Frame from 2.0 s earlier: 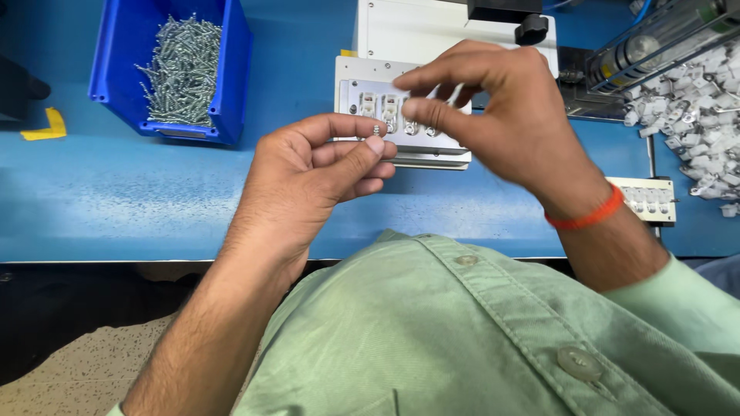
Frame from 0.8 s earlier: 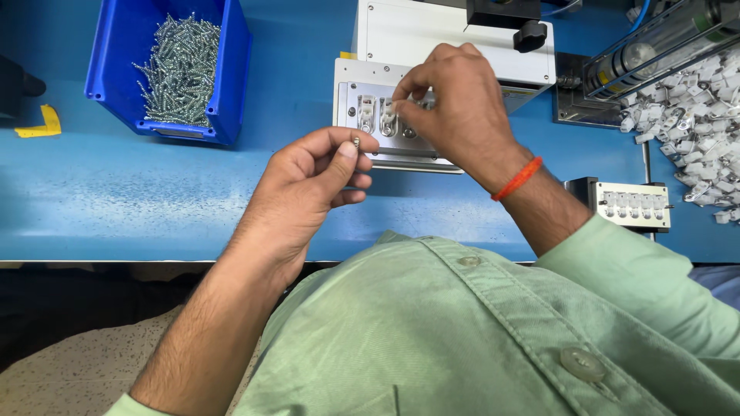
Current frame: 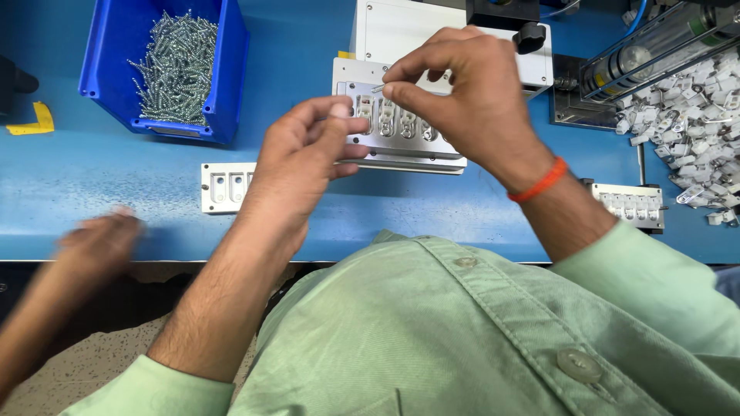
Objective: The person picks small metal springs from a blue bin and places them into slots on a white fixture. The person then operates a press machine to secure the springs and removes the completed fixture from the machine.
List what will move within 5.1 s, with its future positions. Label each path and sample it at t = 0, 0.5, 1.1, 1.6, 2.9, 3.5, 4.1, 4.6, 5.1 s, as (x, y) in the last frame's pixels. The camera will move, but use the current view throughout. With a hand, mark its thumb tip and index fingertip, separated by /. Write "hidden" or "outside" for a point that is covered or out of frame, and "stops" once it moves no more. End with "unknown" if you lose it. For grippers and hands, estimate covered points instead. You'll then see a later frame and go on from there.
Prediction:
five-slot metal fixture tray: (407, 120) (407, 120) (303, 59) (157, 46) hidden hidden hidden outside outside
five-slot metal fixture tray: (628, 207) (628, 207) (628, 207) (628, 207) (628, 207) (559, 178) (393, 135) (395, 116) (395, 116)
small metal spring: (378, 89) (361, 109) hidden hidden hidden hidden hidden hidden hidden
left hand: (345, 112)/(357, 112) (290, 173)/(303, 171) (192, 275)/(203, 270) (189, 365)/(198, 357) (235, 306)/(241, 308) (235, 316)/(240, 317) (236, 321)/(243, 322) (233, 309)/(240, 311) (233, 309)/(236, 310)
right hand: (385, 90)/(388, 76) (362, 105)/(378, 79) (318, 110)/(317, 24) (166, 93)/(145, 12) (623, 225)/(612, 186) (559, 215)/(555, 141) (392, 178)/(386, 97) (515, 55)/(518, 38) outside

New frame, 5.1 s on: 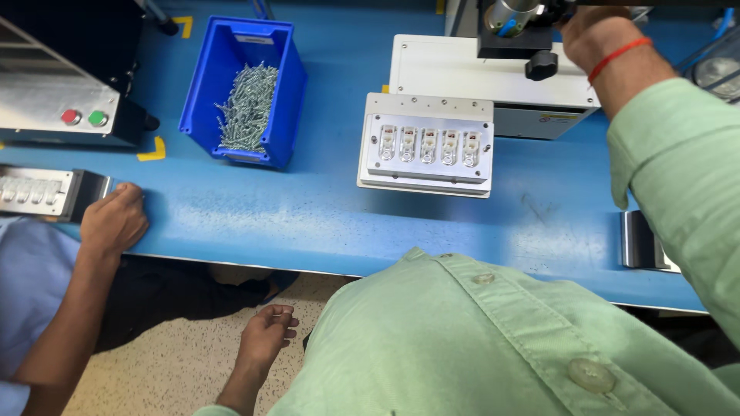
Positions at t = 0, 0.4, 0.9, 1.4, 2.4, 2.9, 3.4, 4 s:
bunch of small metal springs: hidden hidden hidden (261, 93) (258, 94) (259, 79) (386, 130) (448, 146)
left hand: (291, 308)/(294, 310) (272, 180)/(270, 191) (280, 98)/(261, 72) (264, 106)/(260, 87) (254, 83)/(267, 71) (259, 74)/(262, 62) (381, 129)/(390, 109) (439, 150)/(444, 122)
right hand: outside (500, 224)/(518, 189) (473, 254)/(503, 206) (475, 250)/(504, 204) (473, 247)/(503, 201) (466, 253)/(486, 214) (429, 141)/(401, 169) (472, 160)/(468, 149)

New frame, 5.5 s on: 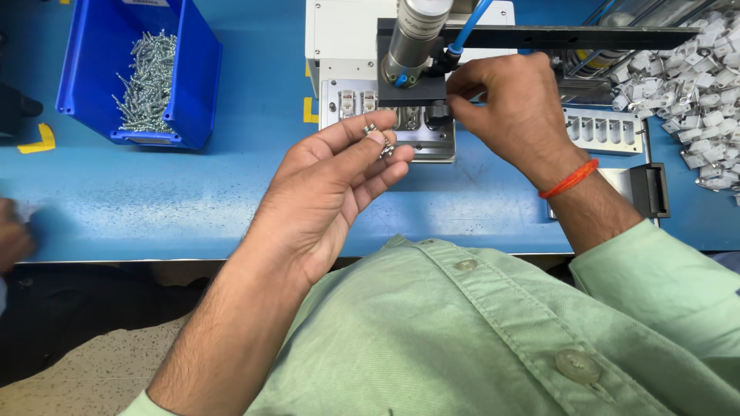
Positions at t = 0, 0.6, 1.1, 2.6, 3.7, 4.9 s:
bunch of small metal springs: (379, 141) (378, 150) (426, 133) (430, 125) (387, 130) (309, 106)
left hand: (377, 133)/(394, 120) (376, 145)/(390, 130) (422, 125)/(438, 116) (435, 141)/(437, 104) (393, 142)/(390, 128) (314, 118)/(328, 109)
right hand: (454, 96)/(451, 84) (455, 88)/(445, 79) (439, 139)/(440, 112) (443, 131)/(444, 126) (451, 102)/(457, 82) (359, 98)/(354, 96)

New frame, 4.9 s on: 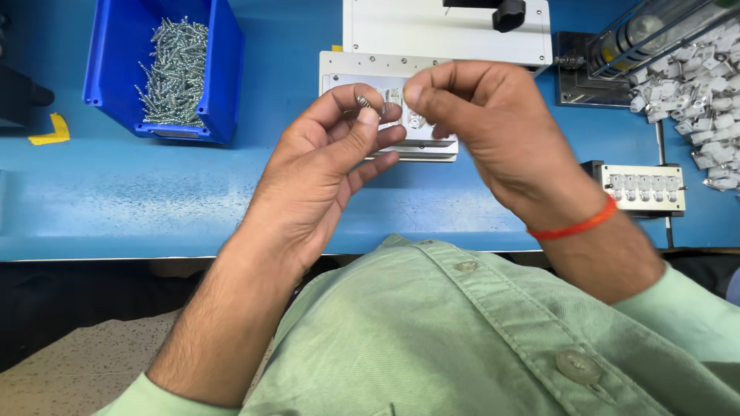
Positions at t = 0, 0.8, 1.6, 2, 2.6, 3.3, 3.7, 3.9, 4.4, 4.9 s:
five-slot metal fixture tray: (393, 110) (393, 110) (393, 110) (393, 110) (359, 87) (137, 84) (142, 60) outside stops
five-slot metal fixture tray: hidden hidden (230, 196) (230, 196) (230, 196) (230, 196) (230, 196) (230, 196) (361, 202) (558, 141)
bunch of small metal springs: (364, 103) (363, 121) (353, 109) (353, 109) hidden hidden hidden hidden hidden hidden
left hand: (370, 116)/(380, 107) (359, 130)/(371, 125) (304, 156)/(315, 152) (302, 154)/(314, 151) (338, 146)/(335, 133) (124, 87)/(139, 88) (128, 71)/(142, 92) (164, 145)/(141, 165) (359, 198)/(334, 177) (343, 212)/(342, 202)
right hand: (415, 98)/(408, 95) (379, 125)/(373, 101) (361, 98)/(359, 88) (359, 105)/(361, 91) (375, 135)/(371, 52) (335, 227)/(322, 209) (362, 233)/(352, 217) (369, 235)/(359, 218) (378, 232)/(357, 181) (564, 164)/(541, 138)

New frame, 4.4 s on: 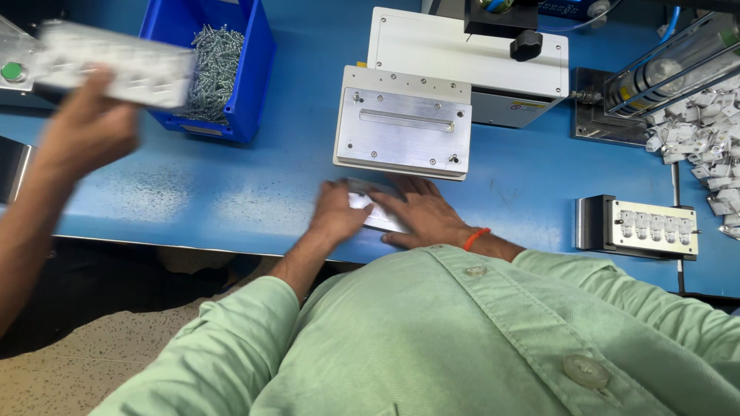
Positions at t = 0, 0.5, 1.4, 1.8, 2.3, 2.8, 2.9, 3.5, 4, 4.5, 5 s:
five-slot metal fixture tray: (654, 229) (654, 229) (536, 154) (399, 122) (407, 111) stops
five-slot metal fixture tray: (372, 208) (573, 165) (630, 166) stops
left hand: (371, 205)/(348, 184) (354, 217)/(353, 208) (308, 144)/(326, 151) (331, 125)/(345, 133) (347, 133)/(343, 141) (271, 193)/(274, 185) (235, 163)/(238, 156) (223, 82)/(211, 49) (203, 53)/(197, 52) (169, 44)/(178, 42) (173, 36)/(186, 37)
right hand: (386, 240)/(370, 188) (578, 189)/(556, 162) (528, 203)/(520, 113) (386, 165)/(380, 85) (548, 73)/(556, 48) outside (558, 6)/(543, 23) (459, 223)/(482, 181) stops

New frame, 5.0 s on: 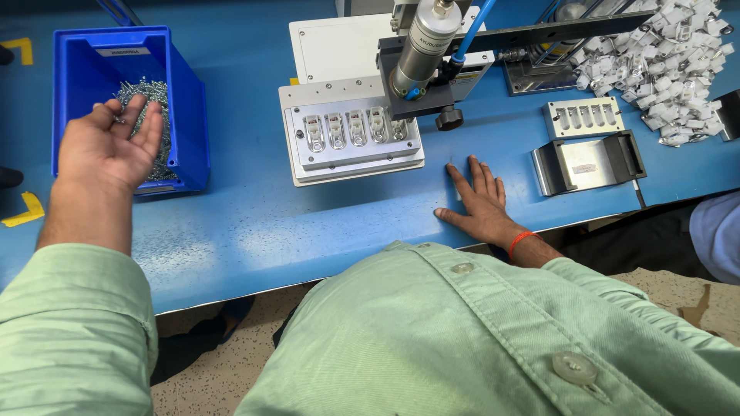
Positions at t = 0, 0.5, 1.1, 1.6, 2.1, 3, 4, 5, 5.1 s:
bunch of small metal springs: (118, 117) (159, 130) (386, 219) (402, 223) (397, 219) (385, 208) (405, 179) (419, 167) (430, 166)
left hand: (101, 105)/(115, 103) (188, 122)/(198, 117) (409, 219)/(419, 216) (420, 220)/(429, 221) (419, 214)/(428, 209) (404, 205)/(408, 199) (425, 181)/(428, 175) (440, 174)/(442, 170) (451, 172)/(452, 169)
right hand: (440, 214)/(450, 169) (444, 226)/(439, 206) (412, 214)/(399, 203) (429, 216)/(420, 210) (439, 214)/(431, 203) (408, 105)/(404, 96) (472, 100)/(465, 86) (479, 145)/(470, 125) (468, 165)/(458, 145)

